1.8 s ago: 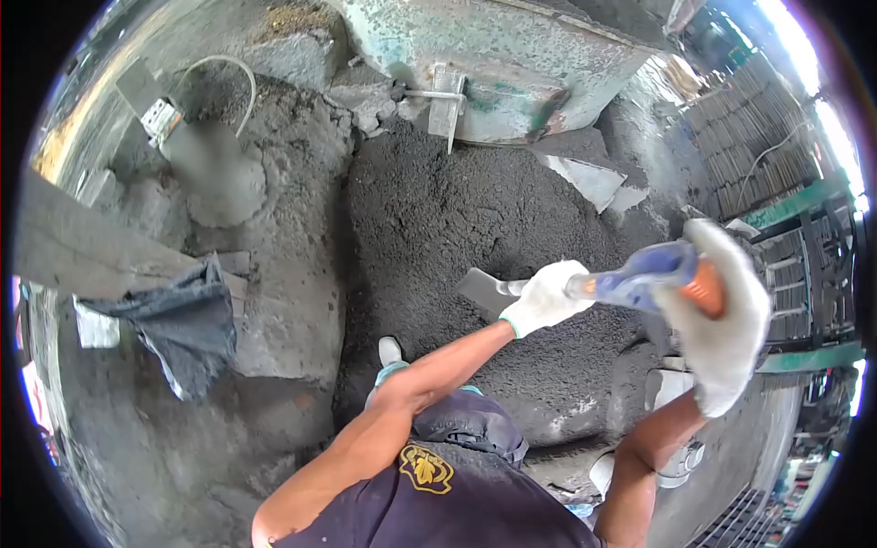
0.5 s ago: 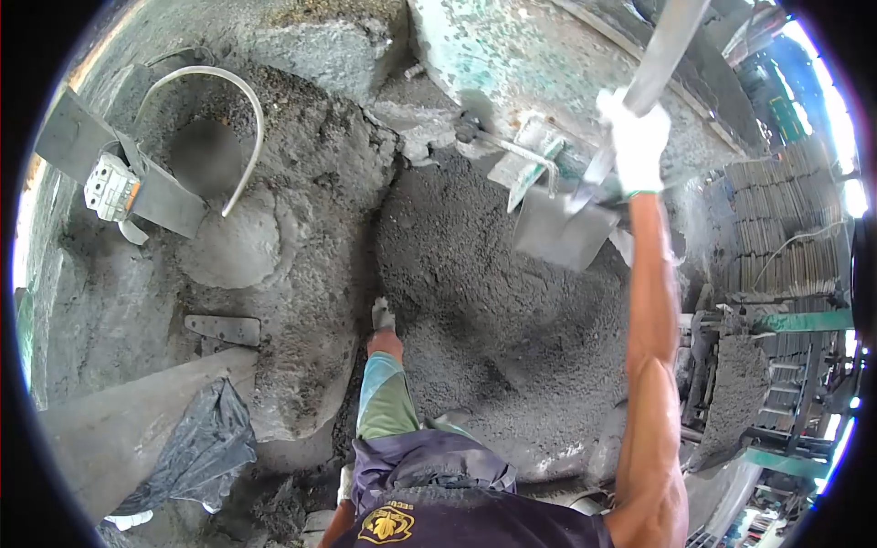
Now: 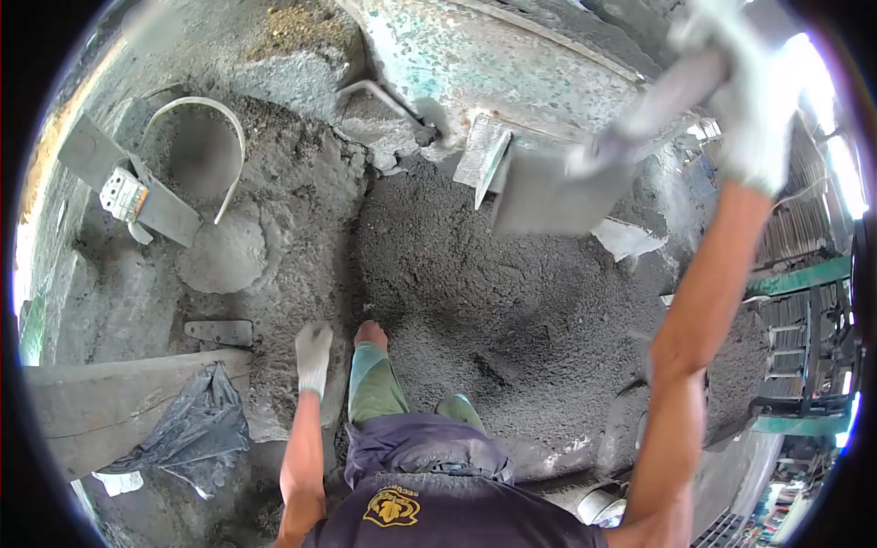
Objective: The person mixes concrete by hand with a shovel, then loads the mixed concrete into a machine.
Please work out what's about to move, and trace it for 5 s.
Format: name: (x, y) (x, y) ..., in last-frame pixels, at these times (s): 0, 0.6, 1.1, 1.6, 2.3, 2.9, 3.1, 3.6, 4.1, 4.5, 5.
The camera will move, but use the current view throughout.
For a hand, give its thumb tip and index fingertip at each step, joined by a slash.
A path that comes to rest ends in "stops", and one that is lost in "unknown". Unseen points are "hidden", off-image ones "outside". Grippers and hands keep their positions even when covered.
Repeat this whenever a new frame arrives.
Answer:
shovel with blue handle: (671, 99) (676, 413) (667, 452) (620, 477) (543, 487) (572, 399) (571, 337) (565, 331) (542, 361) (546, 331) (546, 347)
metal mixer hatch door: (528, 162) (530, 163) (640, 214) stops
left hand: (324, 331)/(325, 329) (506, 129)/(494, 114) (502, 361)/(497, 360) (564, 416)/(565, 420) (523, 407)/(516, 405) (612, 366)/(606, 359) (579, 266)/(573, 269) (590, 285)/(585, 284) (561, 315)/(555, 317) (566, 272)/(561, 273) (553, 292)/(549, 292)
right hand: (702, 14)/(702, 6) (643, 395)/(657, 393) (640, 440)/(650, 436) (605, 472)/(616, 453) outside (575, 520)/(574, 521) (581, 473)/(581, 473) (552, 469)/(552, 470) (532, 489)/(531, 492) (553, 457)/(554, 455) (558, 486)/(559, 483)

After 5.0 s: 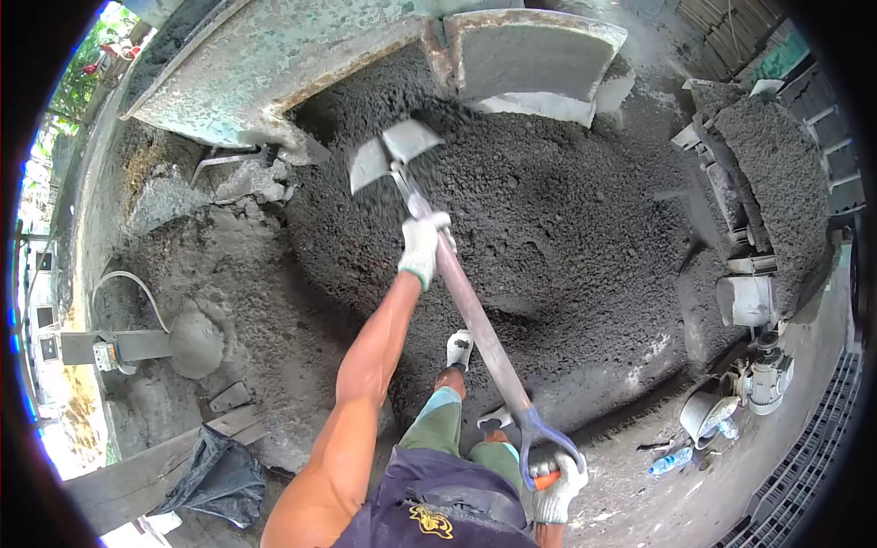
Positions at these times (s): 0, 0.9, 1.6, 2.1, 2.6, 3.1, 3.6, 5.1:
shovel with blue handle: (460, 290) (446, 268) (466, 363) (564, 401) (483, 345) (490, 324) (548, 403) (529, 390)
left hand: (447, 217)/(446, 220) (427, 189)/(427, 192) (446, 294)/(444, 290) (568, 361)/(566, 366) (476, 290)/(475, 298) (477, 242)/(481, 242) (555, 358)/(552, 359) (527, 345)/(524, 345)
right hand: (561, 459)/(564, 453) (556, 436)/(558, 435) (579, 502)/(588, 484) (613, 537)/(615, 533) (553, 471)/(556, 471) (577, 471)/(576, 466) (595, 545)/(598, 539) (604, 523)/(603, 525)

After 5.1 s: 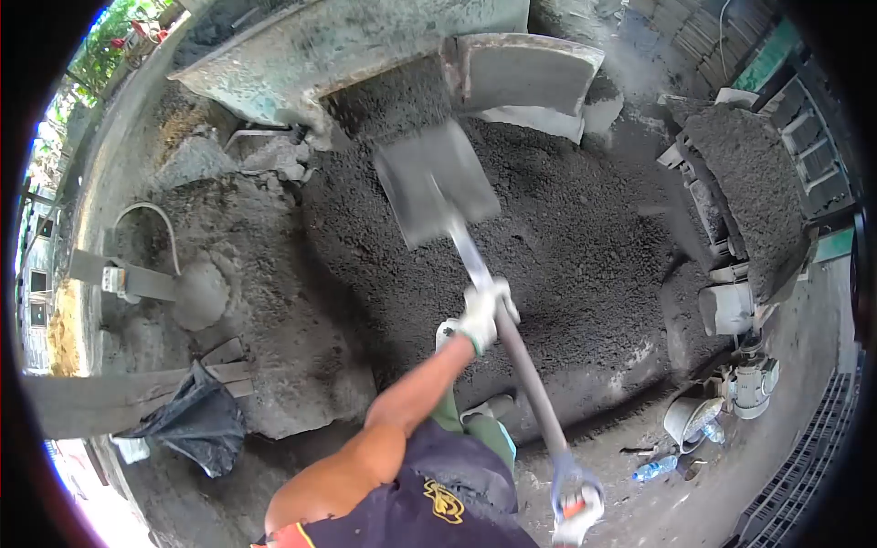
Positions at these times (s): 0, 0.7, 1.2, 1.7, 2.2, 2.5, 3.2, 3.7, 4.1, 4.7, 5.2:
shovel with blue handle: (510, 336) (460, 312) (427, 195) (534, 362) (492, 292) (466, 343) (557, 385) (347, 363) (311, 341) (303, 325) (363, 349)
left hand: (508, 290)/(506, 292) (452, 267)/(452, 272) (390, 90)/(395, 95) (536, 320)/(534, 323) (493, 252)/(491, 255) (471, 304)/(470, 308) (509, 300)/(516, 327) (146, 272)/(138, 270) (119, 283)/(107, 279) (114, 274)/(105, 273) (191, 312)/(186, 302)
right hand: (589, 490)/(587, 493) (540, 436)/(542, 434) (572, 410)/(569, 416) (589, 514)/(589, 507) (539, 413)/(546, 415) (534, 492)/(534, 495) outside/(767, 531) (390, 361)/(377, 344) (350, 348)/(329, 323) (339, 341)/(320, 313) (414, 341)/(393, 320)

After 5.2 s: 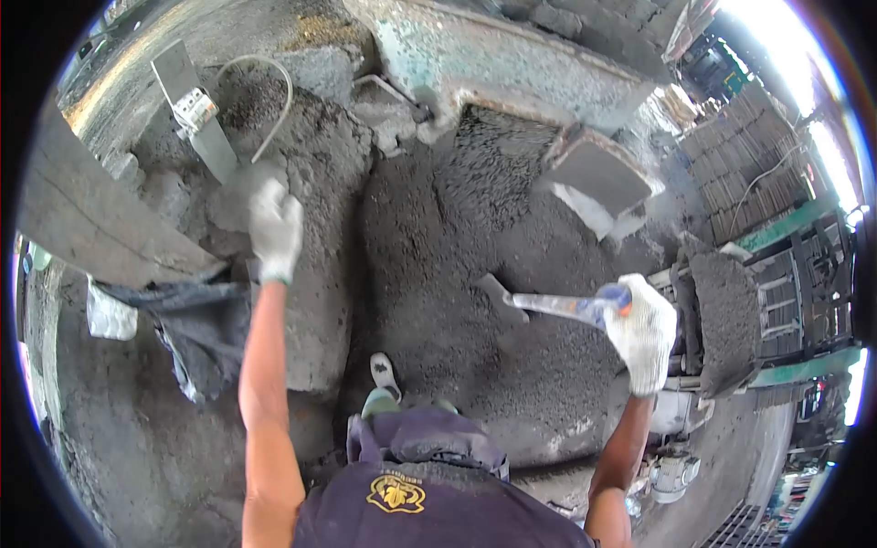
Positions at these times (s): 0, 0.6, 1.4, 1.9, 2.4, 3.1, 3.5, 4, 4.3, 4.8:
shovel with blue handle: (562, 306) (606, 377) (540, 391) (542, 400) (540, 408) (549, 398) (548, 399) (547, 407) stops
left hand: (293, 201)/(288, 189) (366, 445)/(365, 442) (389, 463)/(388, 458) (392, 472)/(392, 470) (393, 454)/(393, 450) (398, 444)/(398, 441) (408, 447)/(408, 443) (405, 450)/(407, 448) (407, 452)/(409, 453) (411, 448)/(414, 447)
right hand: (612, 307)/(618, 289) (714, 376)/(723, 345) (576, 371)/(584, 370) (590, 392)/(590, 384) (576, 399)/(585, 400) (587, 391)/(598, 391) (586, 396)/(596, 397) (584, 406)/(595, 409) stops

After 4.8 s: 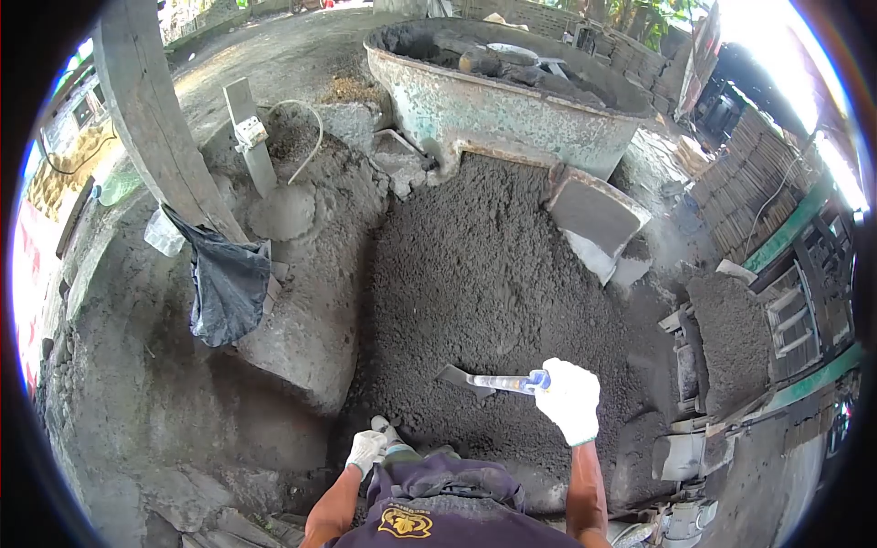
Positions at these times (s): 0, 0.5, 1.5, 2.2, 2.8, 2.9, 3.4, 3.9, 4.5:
shovel with blue handle: (502, 382) (500, 386) (496, 378) (441, 347) (426, 329) (425, 327) (427, 319) (426, 315) (430, 312)
left hand: (384, 440)/(387, 441) (386, 443)/(388, 442) (370, 406)/(371, 411) (272, 138)/(270, 149) (266, 128)/(270, 135) stops
right hand: (540, 379)/(552, 379) (540, 374)/(551, 377) (535, 376)/(544, 377) (492, 355)/(496, 349) (471, 344)/(476, 333) (470, 341)/(474, 330) (470, 328)/(475, 316) stops

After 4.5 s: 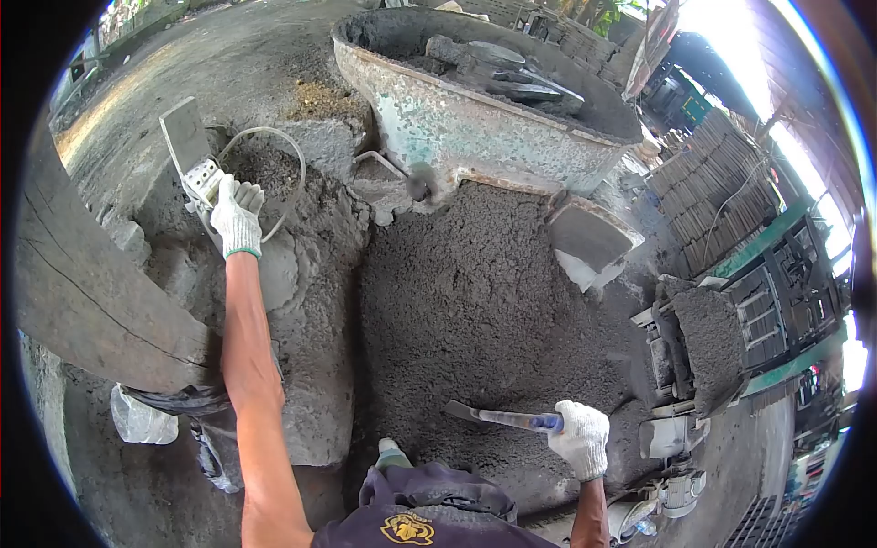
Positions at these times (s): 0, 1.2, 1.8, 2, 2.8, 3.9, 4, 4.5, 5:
shovel with blue handle: (510, 418) (511, 413) (507, 412) (508, 414) (525, 428) outside outside outside outside
left hand: (228, 177)/(235, 183) (227, 177)/(235, 184) (227, 177)/(234, 184) (227, 177)/(234, 184) (262, 198)/(270, 203) (485, 445)/(485, 444) (516, 450)/(515, 450) (575, 507)/(571, 505) (636, 529)/(632, 529)
right hand: (554, 422)/(561, 418) (553, 417)/(558, 409) (551, 417)/(556, 409) (550, 420)/(555, 412) (557, 428)/(566, 427) outside unknown

